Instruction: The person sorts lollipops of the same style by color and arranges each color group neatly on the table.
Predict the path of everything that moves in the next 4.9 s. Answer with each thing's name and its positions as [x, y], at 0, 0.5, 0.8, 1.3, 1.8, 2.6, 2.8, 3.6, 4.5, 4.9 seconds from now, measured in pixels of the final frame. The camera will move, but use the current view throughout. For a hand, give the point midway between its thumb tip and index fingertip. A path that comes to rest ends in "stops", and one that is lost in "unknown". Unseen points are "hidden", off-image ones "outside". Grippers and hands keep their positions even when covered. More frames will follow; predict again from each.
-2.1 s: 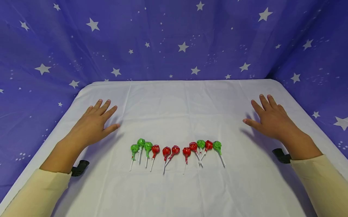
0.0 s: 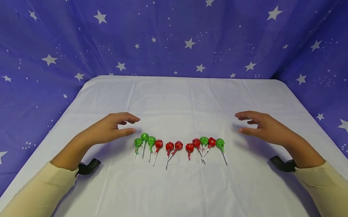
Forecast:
green lollipop: [138, 144] [138, 144] [138, 144] [138, 144] [139, 143] [139, 143] [138, 142] [142, 124] [154, 107] [164, 99]
left hand: [136, 127] [139, 132] [140, 135] [139, 141] [138, 144] [137, 144] [136, 143] [141, 124] [154, 107] [163, 98]
right hand: [237, 124] [229, 130] [226, 133] [221, 141] [219, 144] stops

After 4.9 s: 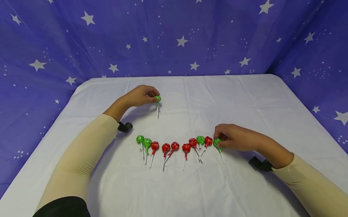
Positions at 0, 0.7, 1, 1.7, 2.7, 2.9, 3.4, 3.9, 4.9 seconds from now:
green lollipop: [158, 99] [165, 83] [165, 85] stops
left hand: [157, 99] [165, 82] [165, 82] [165, 82] [147, 97] [147, 108] [147, 130] [140, 137] [139, 141]

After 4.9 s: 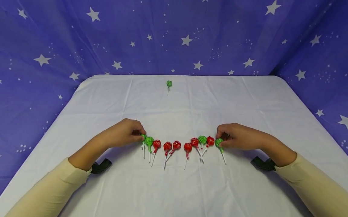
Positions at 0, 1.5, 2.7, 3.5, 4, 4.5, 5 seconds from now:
green lollipop: [220, 143] [205, 120] [184, 105] [180, 90] [177, 85] stops
right hand: [218, 145] [205, 120] [183, 105] [178, 88] [176, 83] stops

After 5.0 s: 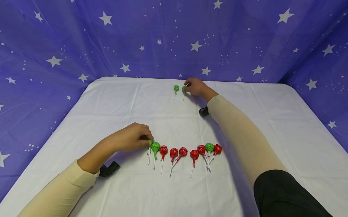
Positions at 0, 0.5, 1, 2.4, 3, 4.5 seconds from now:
right hand: [183, 87] [187, 87] [193, 91] [214, 145] [216, 152] [218, 153]

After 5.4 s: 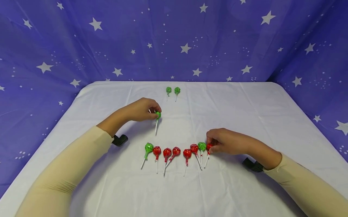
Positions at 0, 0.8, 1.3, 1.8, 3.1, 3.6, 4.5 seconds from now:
green lollipop: [158, 116] [178, 96] [183, 86] [184, 89] [185, 91] stops
left hand: [158, 115] [179, 95] [183, 84] [183, 86] [184, 88] [186, 88] [176, 94]

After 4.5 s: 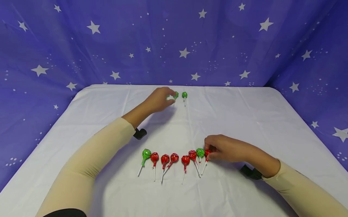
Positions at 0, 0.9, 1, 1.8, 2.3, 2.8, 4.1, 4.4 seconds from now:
red lollipop: [207, 154] [207, 154] [207, 154] [207, 153] [207, 152] [206, 135] [174, 109] [165, 108]
left hand: [175, 98] [155, 139] [154, 143] [144, 154] [143, 155] stops
right hand: [207, 158] [207, 157] [207, 157] [206, 156] [207, 154] [206, 136] [172, 109] [164, 107]

